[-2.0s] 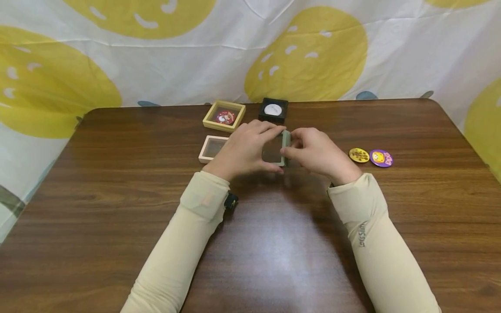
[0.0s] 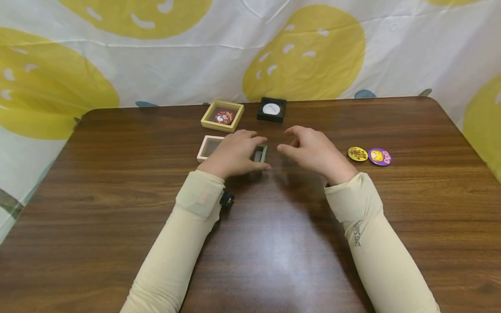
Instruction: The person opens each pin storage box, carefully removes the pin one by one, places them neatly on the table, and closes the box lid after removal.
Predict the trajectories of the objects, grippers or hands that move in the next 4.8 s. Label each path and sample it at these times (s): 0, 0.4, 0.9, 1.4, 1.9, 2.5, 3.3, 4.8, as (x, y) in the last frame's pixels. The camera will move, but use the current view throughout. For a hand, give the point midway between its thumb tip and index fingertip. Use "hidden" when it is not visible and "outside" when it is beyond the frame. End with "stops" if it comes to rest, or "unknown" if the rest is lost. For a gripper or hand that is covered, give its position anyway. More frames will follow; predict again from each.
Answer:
left hand: (264, 153) (251, 132) (248, 132) (243, 133) (242, 134) (240, 134) (238, 132) (229, 131)

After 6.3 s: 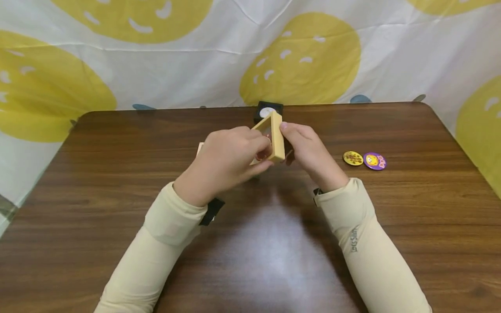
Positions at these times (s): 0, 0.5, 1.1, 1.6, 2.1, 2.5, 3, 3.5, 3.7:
yellow pin box: (266, 139) (272, 149) (272, 151) (271, 152) (270, 151) (271, 143) (266, 142) (257, 140) (256, 150)
red round pin: (267, 139) hidden hidden hidden hidden hidden hidden (252, 142) (254, 150)
left hand: (261, 159) (264, 164) (270, 142) (270, 145) (271, 145) (267, 143) (260, 140) (245, 131) (244, 136)
right hand: (272, 135) (270, 136) (266, 138) (270, 147) (271, 146) (268, 145) (262, 147) (263, 147) (267, 140)

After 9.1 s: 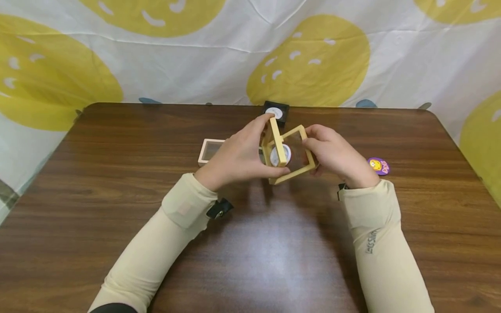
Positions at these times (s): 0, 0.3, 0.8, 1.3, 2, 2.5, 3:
red round pin: (280, 155) (284, 154) (288, 155) (287, 156) (288, 159) (291, 152) (289, 159)
left hand: (276, 145) (275, 140) (274, 136) (275, 137) (276, 138) (271, 132) (272, 133)
right hand: (293, 141) (300, 146) (303, 153) (298, 139) (282, 154) (283, 157) (279, 162)

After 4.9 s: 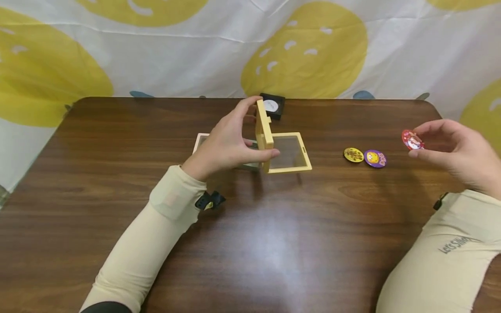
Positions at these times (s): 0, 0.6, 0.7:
red round pin: (413, 140) (389, 160) (386, 163)
right hand: (396, 145) (375, 163) (373, 165)

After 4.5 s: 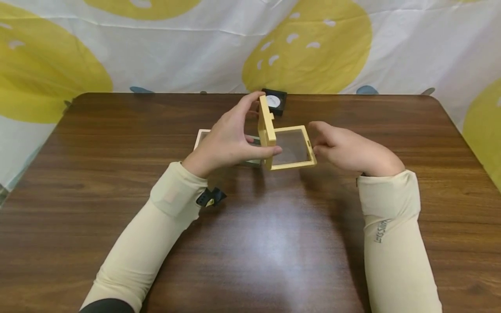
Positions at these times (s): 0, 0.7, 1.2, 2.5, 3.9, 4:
yellow pin box: (283, 142) (280, 138) (277, 137) (274, 141) (274, 124) (276, 119)
left hand: (268, 123) (269, 127) (270, 128) (276, 139) (273, 128) (275, 129)
right hand: (301, 138) (295, 139) (291, 137) (278, 138) (282, 111) (289, 106)

